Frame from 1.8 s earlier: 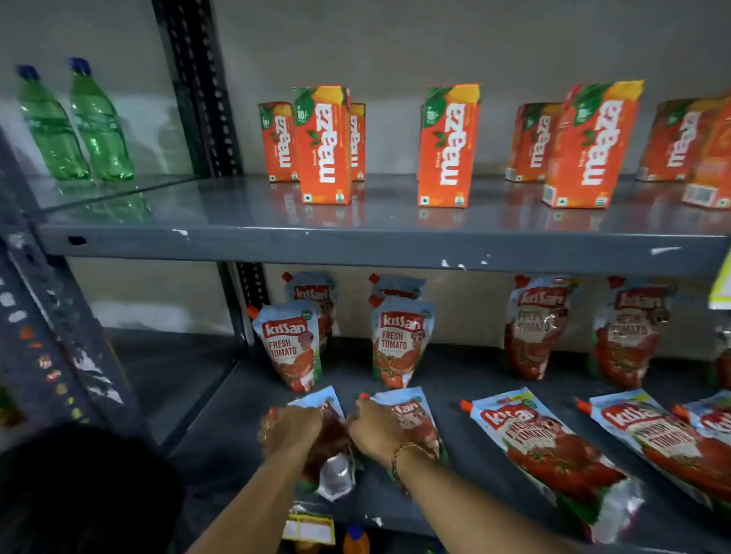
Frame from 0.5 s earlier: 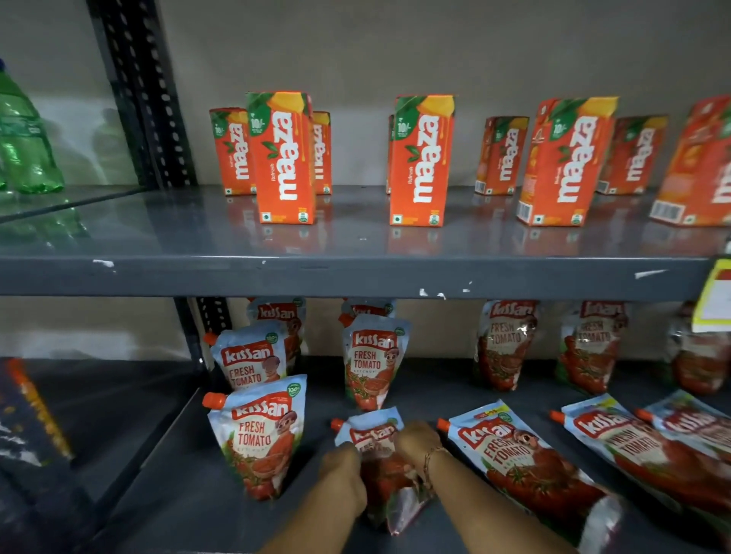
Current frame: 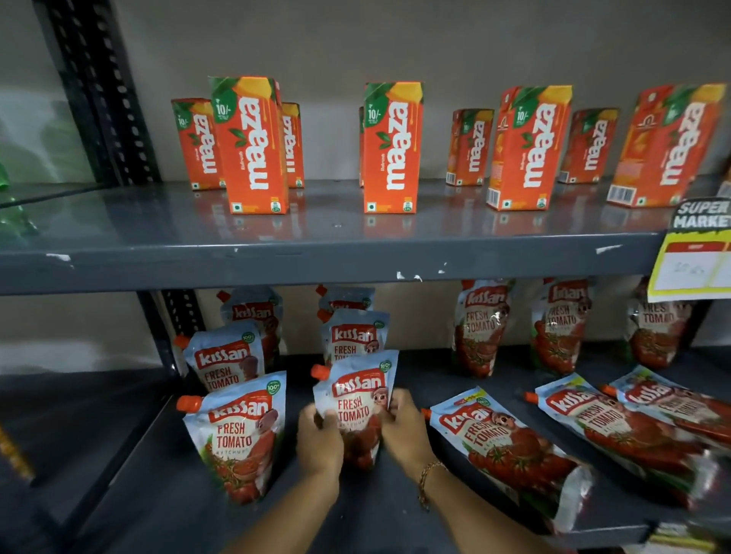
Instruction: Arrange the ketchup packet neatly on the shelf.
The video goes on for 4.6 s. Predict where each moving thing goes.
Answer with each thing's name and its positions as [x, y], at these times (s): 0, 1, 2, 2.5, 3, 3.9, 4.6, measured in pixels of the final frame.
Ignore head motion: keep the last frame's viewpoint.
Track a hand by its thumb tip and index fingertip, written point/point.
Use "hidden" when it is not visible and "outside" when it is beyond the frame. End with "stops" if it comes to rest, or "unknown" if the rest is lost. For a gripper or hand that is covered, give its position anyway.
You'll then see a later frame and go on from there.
large Kissan ketchup pouch with yellow strip: [507, 452] [505, 383] [525, 391] stops
large Kissan ketchup pouch with yellow strip: [623, 432] [623, 432] [618, 405] [611, 383] stops
large Kissan ketchup pouch with yellow strip: [678, 407] [678, 407] [678, 407] [678, 407] [652, 423] [659, 376] [727, 364]
left hand: [329, 409]/[326, 405] [471, 378]/[477, 371] [593, 400]/[577, 397] [588, 407]/[576, 425] [677, 411]/[664, 415] [686, 371]/[656, 354] outside
right hand: [376, 403]/[378, 395] [539, 368]/[537, 376] [641, 383]/[641, 396] [639, 395]/[642, 404] [699, 403]/[697, 403] outside outside

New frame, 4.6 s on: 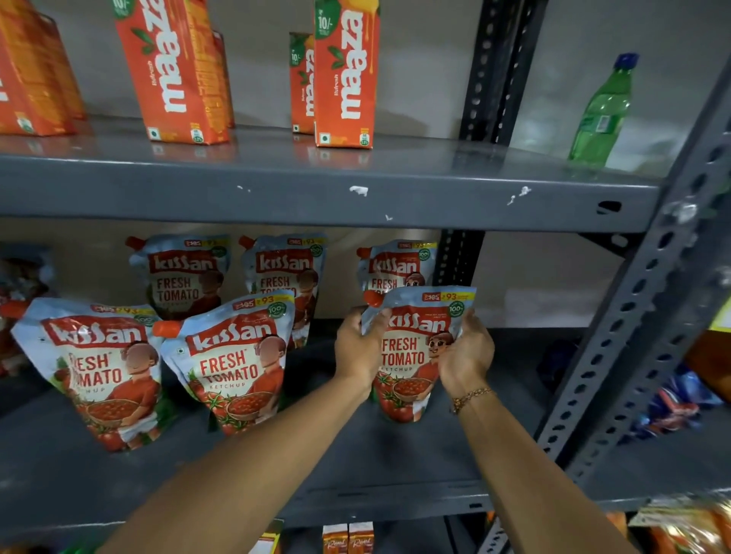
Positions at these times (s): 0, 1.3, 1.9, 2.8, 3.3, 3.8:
large Kissan ketchup pouch with yellow strip: [98, 372] [98, 372] [98, 372] [98, 372] [115, 365] [135, 365]
large Kissan ketchup pouch with yellow strip: [230, 363] [240, 365] [268, 364] [258, 364] stops
left hand: [386, 307]/[385, 318] [202, 331]/[210, 337] [245, 329]/[258, 332] [63, 327]/[84, 333] [89, 322]/[102, 327] [74, 333]/[88, 338]
right hand: [464, 307]/[448, 304] [292, 324]/[283, 319] [330, 322]/[313, 326] [170, 332]/[146, 328] [195, 322]/[173, 316] [206, 357]/[202, 366]

